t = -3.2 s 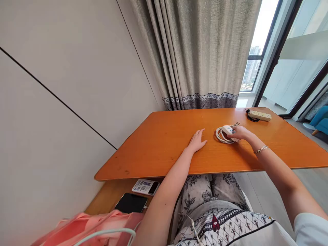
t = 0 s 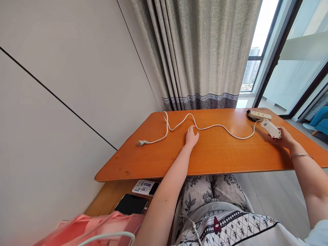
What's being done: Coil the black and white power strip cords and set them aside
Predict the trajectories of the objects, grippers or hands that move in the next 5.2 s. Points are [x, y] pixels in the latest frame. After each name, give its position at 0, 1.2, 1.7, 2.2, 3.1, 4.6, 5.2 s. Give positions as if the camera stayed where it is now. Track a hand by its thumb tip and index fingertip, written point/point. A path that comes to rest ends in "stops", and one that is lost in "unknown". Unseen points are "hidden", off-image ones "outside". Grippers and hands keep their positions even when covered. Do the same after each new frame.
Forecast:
white power strip with white cord: [271, 128] [277, 129] [277, 123] stops
cream power strip with black cord: [260, 115] [260, 115] [260, 115] [260, 115] [256, 116] [222, 123] [246, 116]
left hand: [197, 133]/[196, 126] [180, 132]/[180, 132] [178, 131]/[181, 128] [191, 131]/[192, 126] [190, 130]/[191, 127] [202, 129]/[205, 127] [176, 124]/[174, 123]
right hand: [275, 128]/[268, 129] [279, 127]/[280, 130] [281, 124]/[281, 123] [260, 128]/[258, 123] [245, 121]/[246, 121] [221, 127]/[219, 120] [246, 119]/[246, 115]

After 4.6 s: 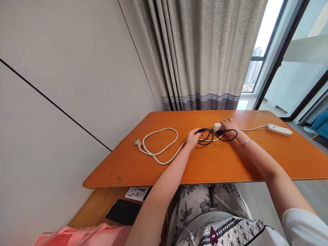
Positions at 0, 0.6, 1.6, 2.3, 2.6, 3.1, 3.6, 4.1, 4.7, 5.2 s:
cream power strip with black cord: [222, 126] [249, 121] [284, 138] [289, 140] [290, 141] [291, 142] [292, 142] [292, 142] [291, 142] [264, 147]
left hand: [202, 133]/[205, 131] [174, 127]/[172, 126] [204, 149]/[204, 149] [224, 167]/[224, 162] [206, 140]/[207, 144] [147, 134]/[153, 136] [148, 141]/[147, 138] [160, 146]/[144, 142] [197, 154]/[196, 141] [197, 139]/[198, 133]
right hand: [221, 130]/[219, 122] [248, 122]/[248, 118] unknown

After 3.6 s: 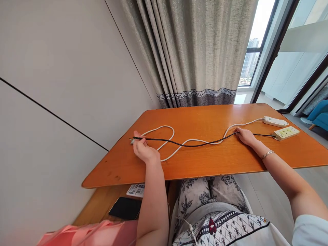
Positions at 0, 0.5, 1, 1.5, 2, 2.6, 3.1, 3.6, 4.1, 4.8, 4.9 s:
white power strip with white cord: [275, 122] [275, 122] [275, 122] [270, 125] [237, 129] [231, 131] [211, 132] [208, 130] [213, 128] stops
cream power strip with black cord: [286, 133] [286, 133] [286, 133] [260, 139] [237, 139] [233, 141] [208, 137] [216, 137] [220, 137] [230, 143] [228, 142]
left hand: [143, 140]/[142, 136] [156, 143]/[139, 141] [194, 149]/[192, 136] [193, 135]/[194, 128] [187, 123]/[186, 126] [206, 117]/[211, 117] [190, 100]/[186, 111] [201, 128]/[197, 132] [195, 129]/[195, 130] [188, 139]/[189, 132] [179, 134]/[179, 127]
right hand: [236, 133]/[234, 132] [237, 139]/[232, 131] [223, 146]/[220, 144] [215, 108]/[216, 107] [215, 27]/[222, 30] [203, 24]/[206, 36] [223, 34]/[226, 37] [246, 44]/[250, 54] [260, 35]/[260, 47] [261, 36]/[259, 48] [266, 30]/[264, 45]

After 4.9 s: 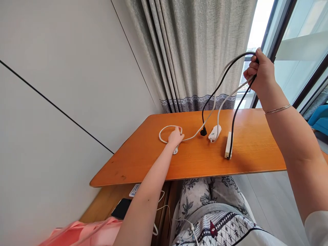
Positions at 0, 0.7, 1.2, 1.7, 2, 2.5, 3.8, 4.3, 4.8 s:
white power strip with white cord: [215, 133] [220, 135] [218, 136] [207, 133] [205, 132] [203, 132] hidden hidden [211, 129]
cream power strip with black cord: [229, 145] [226, 143] [228, 140] [216, 140] [211, 141] [207, 140] [217, 149] [216, 145] [214, 143]
left hand: [182, 136]/[182, 130] [218, 136]/[226, 130] [226, 153]/[227, 153] [200, 128]/[199, 134] [188, 120]/[190, 125] [182, 120]/[183, 124] [184, 127]/[199, 136] [212, 129]/[208, 127] [211, 120]/[208, 121]
right hand: [257, 47]/[255, 59] [242, 31]/[239, 55] [260, 45]/[251, 56] [255, 78]/[256, 86] [235, 117]/[238, 114] [228, 140]/[228, 139] [193, 122]/[191, 123] [204, 101]/[202, 103] [206, 100]/[207, 106]

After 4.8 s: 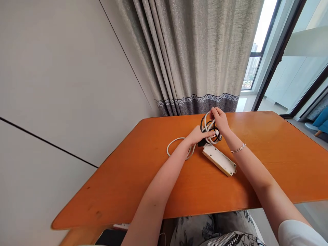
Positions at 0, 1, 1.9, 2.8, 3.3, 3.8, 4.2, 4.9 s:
white power strip with white cord: [215, 139] [210, 134] [203, 135] [208, 137] [205, 136] [201, 134] [202, 137] [194, 137]
cream power strip with black cord: [219, 159] [213, 155] [208, 152] [210, 153] [211, 153] [204, 153] [199, 151] [192, 154]
left hand: [216, 134]/[212, 134] [204, 134]/[202, 136] [197, 131]/[195, 127] [203, 133]/[205, 132] [205, 130]/[204, 133] [192, 115]/[194, 116] [188, 113]/[189, 117] [185, 111]/[188, 116]
right hand: [210, 107]/[211, 115] [205, 114]/[201, 113] [202, 125]/[201, 119] [202, 121]/[206, 118] [202, 121]/[203, 117] [200, 119]/[199, 122] [195, 133]/[195, 117] [189, 144]/[195, 118]

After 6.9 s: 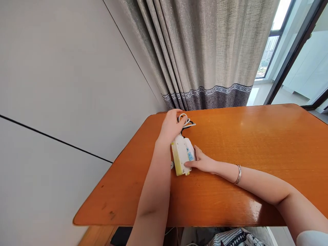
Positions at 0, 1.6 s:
white power strip with white cord: [190, 151] [151, 148]
cream power strip with black cord: [180, 155] [140, 148]
left hand: [186, 117]/[184, 113] [158, 144]/[164, 141]
right hand: [182, 166]/[188, 145] [200, 151]/[199, 145]

